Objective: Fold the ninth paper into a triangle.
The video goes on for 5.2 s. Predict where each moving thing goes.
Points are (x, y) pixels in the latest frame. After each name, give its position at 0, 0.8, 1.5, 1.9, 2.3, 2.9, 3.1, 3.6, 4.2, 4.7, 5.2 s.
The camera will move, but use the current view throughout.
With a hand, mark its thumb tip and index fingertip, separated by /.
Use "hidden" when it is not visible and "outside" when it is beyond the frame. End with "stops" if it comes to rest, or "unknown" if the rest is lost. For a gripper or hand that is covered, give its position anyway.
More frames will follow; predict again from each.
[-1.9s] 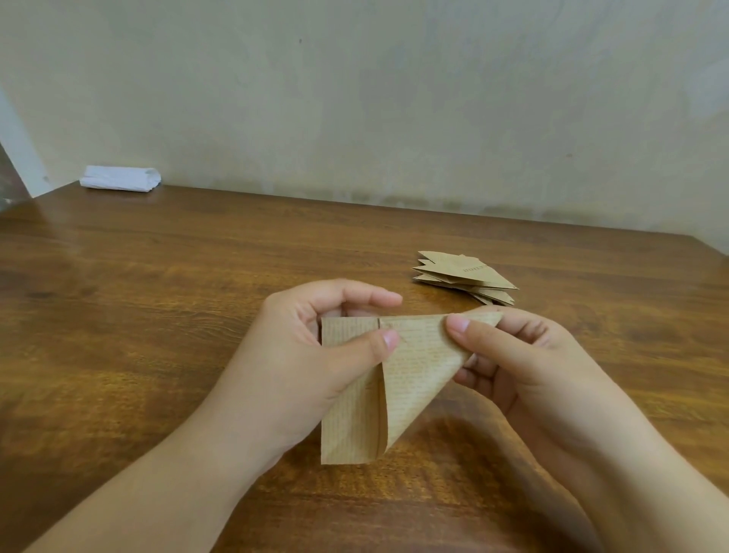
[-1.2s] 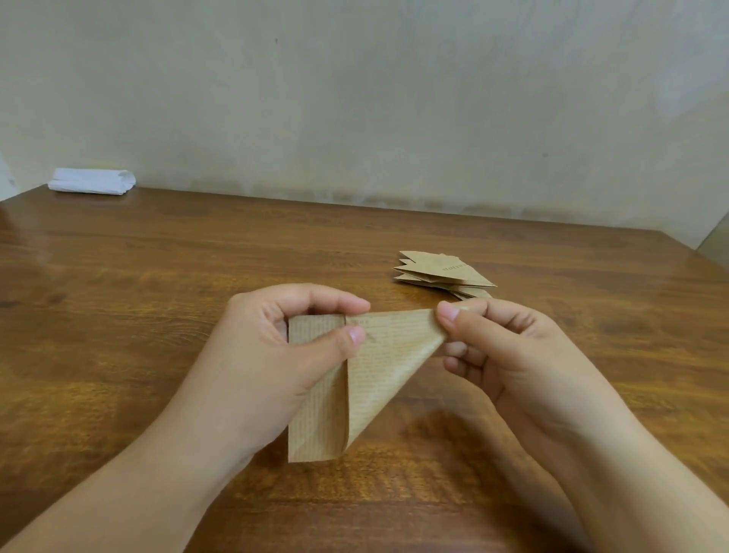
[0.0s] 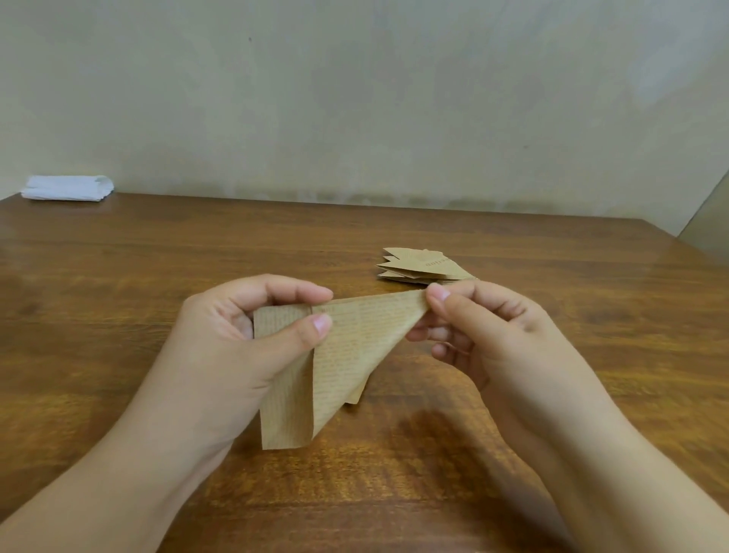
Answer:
brown printed paper with a diagonal fold: (322, 353) (334, 397) (330, 430) (362, 415) (369, 414) (375, 420) (377, 413) (378, 416) (377, 413) (383, 407) (374, 410)
left hand: (359, 344)/(341, 301) (359, 359)/(365, 336) (352, 368)/(355, 333) (363, 366)/(371, 401) (369, 370)/(340, 430) (384, 384)/(368, 414) (387, 390)/(374, 408) (392, 402)/(373, 405) (389, 401)/(385, 386) (410, 405)/(386, 380) (373, 403)/(366, 370)
right hand: (420, 293)/(413, 315) (384, 363)/(383, 373) (371, 388)/(381, 404) (382, 381)/(390, 403) (394, 353)/(380, 368) (387, 429)/(387, 443) (375, 430)/(394, 450) (399, 404)/(421, 425) (430, 391)/(446, 403) (390, 416)/(412, 431) (395, 411)/(411, 427)

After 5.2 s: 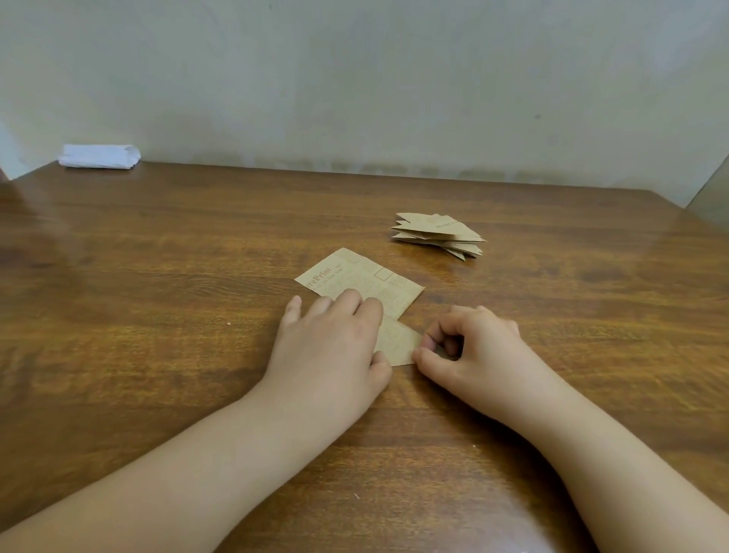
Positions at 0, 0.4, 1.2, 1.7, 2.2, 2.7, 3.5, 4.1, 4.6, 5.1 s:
brown printed paper with a diagonal fold: (390, 343) (371, 345) (387, 344) (379, 343) (379, 346) (385, 333) (378, 324) (363, 345) (352, 335) (363, 367)
left hand: (389, 336)/(382, 311) (357, 339)/(353, 317) (382, 356)/(378, 352) (372, 355)/(386, 345) (352, 361)/(385, 343) (370, 348)/(375, 293) (403, 324)/(390, 262) (390, 320)/(396, 295) (371, 307)/(376, 287) (392, 336)/(393, 310)
right hand: (408, 344)/(421, 357) (408, 345)/(421, 358) (409, 342)/(422, 357) (399, 350)/(415, 361) (443, 352)/(460, 369) (417, 329)/(434, 333) (437, 299)/(427, 322) (424, 315)/(420, 340) (440, 298)/(437, 327) (399, 326)/(410, 343)

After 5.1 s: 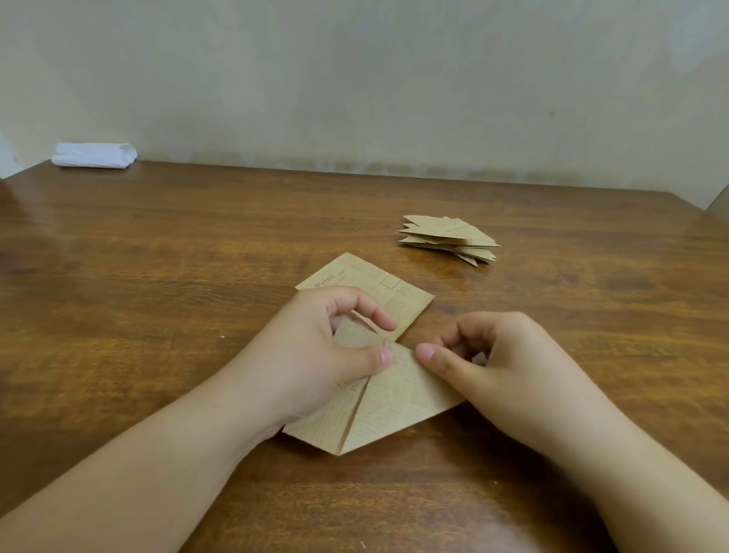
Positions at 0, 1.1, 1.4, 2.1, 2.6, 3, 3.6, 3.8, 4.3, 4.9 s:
brown printed paper with a diagonal fold: (370, 390) (387, 397) (375, 399) (370, 395) (374, 394) (393, 392) (416, 386) (422, 383) (400, 327) (432, 300)
left hand: (402, 355)/(403, 326) (397, 360)/(405, 379) (394, 360)/(403, 379) (382, 401)/(413, 366) (367, 438)/(413, 356) (411, 443)/(417, 346) (448, 442)/(420, 305) (457, 438)/(445, 304) (374, 291)/(376, 272) (394, 319)/(431, 273)
right hand: (411, 344)/(423, 363) (411, 352)/(421, 354) (416, 416)/(369, 417) (450, 445)/(357, 446) (471, 417)/(413, 435) (442, 356)/(471, 369) (407, 394)/(448, 350) (435, 389)/(425, 325) (448, 338)/(454, 245) (450, 358)/(460, 288)

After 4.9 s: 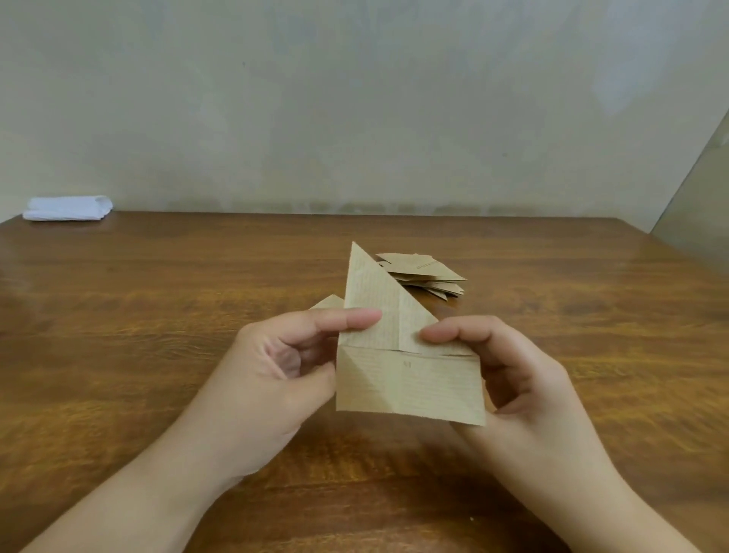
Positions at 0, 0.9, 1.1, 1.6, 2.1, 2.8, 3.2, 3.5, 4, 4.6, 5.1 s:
brown printed paper with a diagonal fold: (396, 348) (387, 314) (389, 321) (392, 325) (391, 329) (371, 388) (376, 389) (401, 379) (374, 372) (384, 372) (379, 371)
left hand: (365, 366)/(393, 325) (379, 361)/(385, 320) (380, 358)/(386, 324) (380, 358)/(381, 323) (378, 355)/(379, 333) (398, 405)/(391, 358) (405, 391)/(385, 335) (394, 398)/(411, 364) (386, 373)/(391, 340) (394, 377)/(395, 327) (389, 375)/(384, 328)
right hand: (416, 402)/(421, 335) (430, 364)/(430, 356) (427, 361)/(432, 355) (429, 360)/(428, 351) (430, 365)/(435, 356) (398, 384)/(415, 344) (419, 367)/(417, 369) (430, 370)/(425, 364) (425, 350)/(412, 360) (441, 324)/(440, 387) (445, 315)/(424, 372)

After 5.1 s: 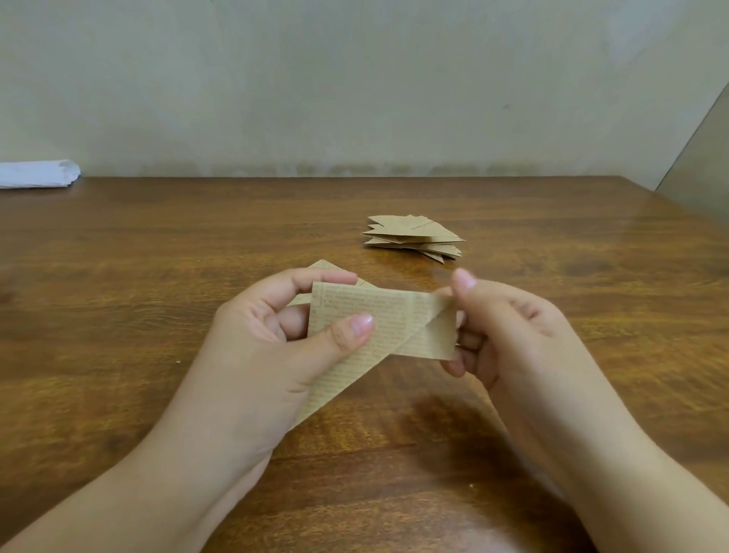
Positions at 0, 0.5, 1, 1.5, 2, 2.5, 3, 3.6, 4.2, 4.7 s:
brown printed paper with a diagonal fold: (367, 334) (388, 314) (376, 319) (385, 359) (382, 339) (368, 378) (356, 388) (346, 395) (353, 393) (353, 391)
left hand: (378, 337)/(372, 286) (386, 349)/(377, 297) (370, 320)/(383, 302) (374, 332)/(387, 352) (367, 326)/(366, 355) (354, 397)/(359, 411) (346, 367)/(353, 384) (364, 387)/(355, 370) (357, 405)/(352, 384) (377, 392)/(378, 368)
right hand: (441, 269)/(418, 334) (428, 305)/(422, 328) (416, 318)/(410, 335) (385, 339)/(392, 342) (406, 353)/(404, 344) (419, 370)/(384, 373) (403, 400)/(370, 410) (345, 411)/(364, 416) (409, 394)/(413, 396) (355, 420)/(382, 419)

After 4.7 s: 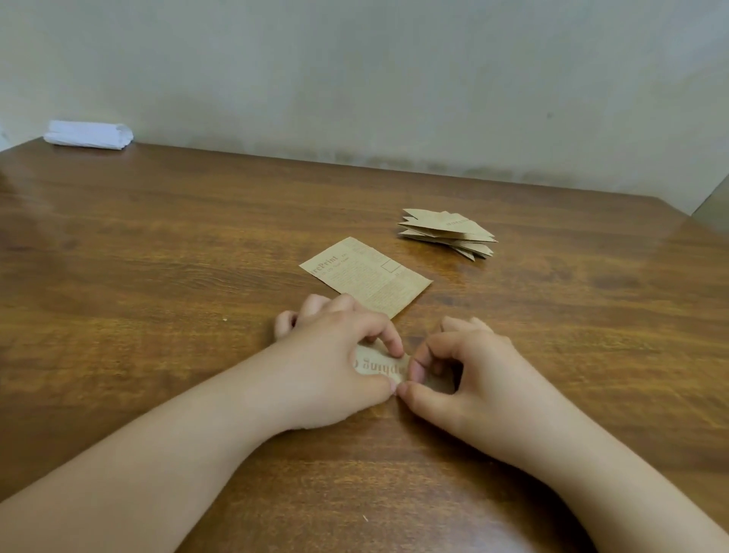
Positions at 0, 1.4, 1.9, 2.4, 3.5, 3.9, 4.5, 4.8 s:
brown printed paper with a diagonal fold: (387, 365) (383, 362) (389, 367) (391, 368) (420, 270) (422, 237) (431, 254) (417, 245)
left hand: (409, 369)/(410, 348) (382, 386)/(403, 354) (359, 386)/(408, 354) (353, 385)/(403, 354) (428, 341)/(467, 285) (438, 340)/(458, 257) (467, 327)/(460, 283) (465, 334)/(452, 249)
right hand: (388, 389)/(412, 393) (370, 380)/(414, 389) (424, 391)/(448, 396) (450, 395)/(461, 393) (445, 333)/(439, 317) (440, 307)/(440, 318) (446, 317)/(481, 295) (453, 307)/(445, 322)

